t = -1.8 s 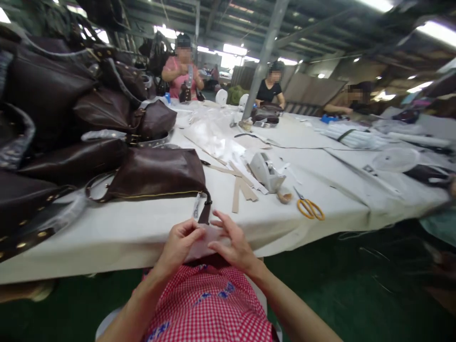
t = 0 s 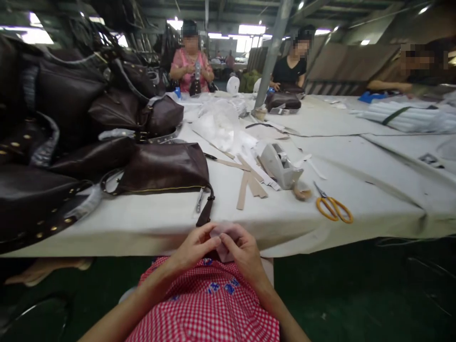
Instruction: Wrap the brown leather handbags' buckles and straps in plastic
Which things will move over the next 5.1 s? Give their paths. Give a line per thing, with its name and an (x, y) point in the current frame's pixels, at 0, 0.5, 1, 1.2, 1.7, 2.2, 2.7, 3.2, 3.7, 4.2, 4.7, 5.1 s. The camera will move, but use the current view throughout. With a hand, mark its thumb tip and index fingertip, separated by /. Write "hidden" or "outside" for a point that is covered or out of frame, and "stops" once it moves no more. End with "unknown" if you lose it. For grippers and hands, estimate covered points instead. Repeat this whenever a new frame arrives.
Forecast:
clear plastic sleeve: (223, 241) (188, 244) (184, 242) (182, 241) (174, 257) (174, 264) (174, 269) (170, 257) (174, 253) (178, 254) (181, 258) (184, 255)
left hand: (223, 239)/(226, 230) (188, 239)/(192, 245) (204, 229)/(209, 233) (185, 220)/(183, 228) (177, 221)/(183, 217) (170, 233)/(177, 234) (178, 251)/(181, 258) (167, 256)/(160, 262) (175, 249)/(169, 254) (176, 252)/(173, 256) (180, 253)/(179, 257) (181, 249)/(184, 249)
right hand: (222, 235)/(221, 237) (213, 211)/(217, 211) (204, 195)/(207, 200) (207, 194)/(210, 199) (192, 204)/(192, 212) (185, 222)/(188, 218) (183, 230)/(184, 227) (191, 219)/(192, 215) (194, 219)/(192, 214) (190, 222)/(193, 214) stops

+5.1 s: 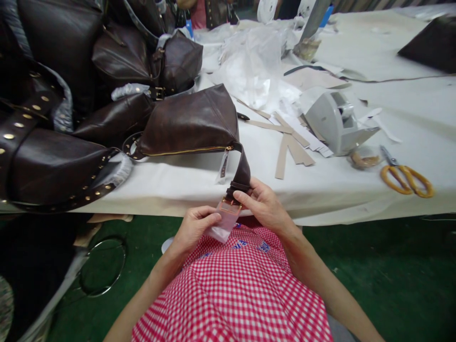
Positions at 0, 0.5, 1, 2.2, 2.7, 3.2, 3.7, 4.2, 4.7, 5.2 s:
brown leather handbag: (191, 123) (193, 123) (193, 122) (177, 120) (188, 126) (191, 122) (195, 121) stops
clear plastic sleeve: (225, 222) (225, 220) (228, 218) hidden (228, 215) (230, 210) (231, 212) (229, 208) stops
left hand: (223, 217)/(224, 216) (224, 213)/(226, 209) (229, 211)/(231, 207) unknown
right hand: (233, 193)/(232, 185) (233, 192)/(231, 187) (235, 193)/(233, 186) (231, 185)/(227, 177) (240, 183)/(237, 182) (237, 178)/(237, 179) (237, 179)/(237, 177) (238, 180)/(238, 179) stops

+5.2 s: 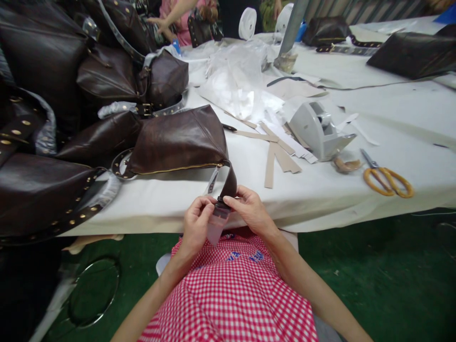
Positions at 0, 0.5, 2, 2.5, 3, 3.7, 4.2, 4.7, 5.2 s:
clear plastic sleeve: (217, 225) (219, 227) (220, 230) (219, 232) (215, 235) (216, 233) (216, 229) (218, 229) (221, 227)
left hand: (214, 204)/(214, 206) (213, 209)/(216, 209) (225, 219)/(229, 219) (224, 212)/(228, 216) (223, 210)/(225, 201) (225, 207)/(215, 192) (219, 219)/(223, 222) (223, 210)/(226, 211) (225, 207)/(221, 205)
right hand: (223, 198)/(224, 196) (223, 199)/(225, 198) (224, 203)/(228, 199) (223, 202)/(227, 202) (225, 199)/(230, 203) (224, 202)/(231, 204) (226, 200)/(234, 203) (224, 199)/(232, 202) (234, 210)/(235, 211)

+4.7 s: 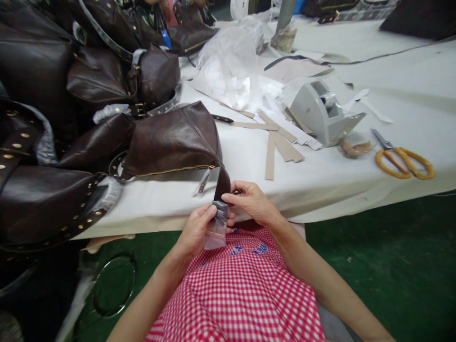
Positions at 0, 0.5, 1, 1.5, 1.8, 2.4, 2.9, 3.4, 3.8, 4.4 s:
brown leather handbag: (175, 141) (179, 142) (180, 142) (175, 139) (168, 137) (166, 142) (166, 144) (169, 142) stops
clear plastic sleeve: (217, 226) (219, 225) (218, 224) (219, 221) (217, 219) (212, 227) (209, 231) (212, 228) (215, 227) (223, 221)
left hand: (221, 207)/(225, 208) (222, 204)/(220, 202) (222, 205)/(218, 201) (221, 207)/(224, 199) (220, 197)/(226, 196) (215, 197)/(221, 196) (217, 201)/(220, 206) (218, 196)/(218, 202) (219, 196)/(216, 203) (220, 189)/(219, 195)
right hand: (221, 196)/(230, 199) (231, 207)/(233, 207) (229, 205)/(232, 208) (234, 200)/(235, 205) (236, 197)/(234, 199) (234, 200)/(226, 198) (233, 204)/(226, 205) (234, 202)/(227, 204) (233, 202)/(228, 205) (238, 192)/(237, 197)

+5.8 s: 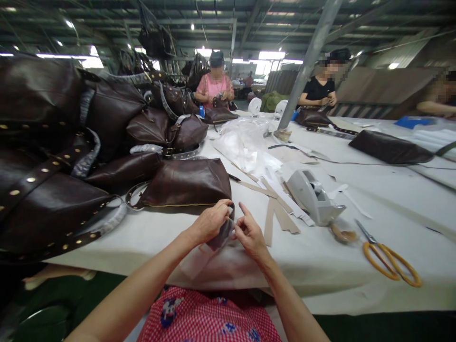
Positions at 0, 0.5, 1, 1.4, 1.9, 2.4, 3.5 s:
brown leather handbag: (189, 184) (185, 186) (183, 193) (182, 194) (184, 187) (187, 188) (169, 190)
clear plastic sleeve: (216, 241) (220, 248) (220, 242) (219, 242) (231, 235) (261, 221) (261, 221)
left hand: (225, 217)/(228, 221) (225, 214)/(227, 217) (220, 247)/(218, 256) (225, 259)/(221, 245) (234, 265)/(234, 252) (148, 220)/(150, 218) (122, 173)/(128, 165)
right hand: (235, 227)/(238, 231) (229, 217)/(234, 221) (231, 221)/(230, 222) (225, 214)/(229, 219) (228, 198)/(231, 206) (234, 181)/(238, 185) (182, 131)/(168, 130)

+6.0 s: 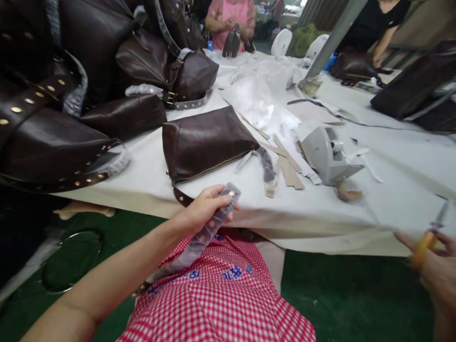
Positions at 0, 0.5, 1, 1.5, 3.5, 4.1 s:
brown leather handbag: (205, 143) (204, 143) (203, 140) (201, 144) (191, 147) (160, 149)
yellow-handled scissors: hidden (261, 223) (267, 177) (282, 161) (311, 262) (209, 191)
left hand: (235, 198)/(236, 200) (240, 160)/(249, 162) (232, 151)/(241, 169) (237, 177)/(242, 183) (195, 239)/(200, 230) (145, 261)/(162, 233)

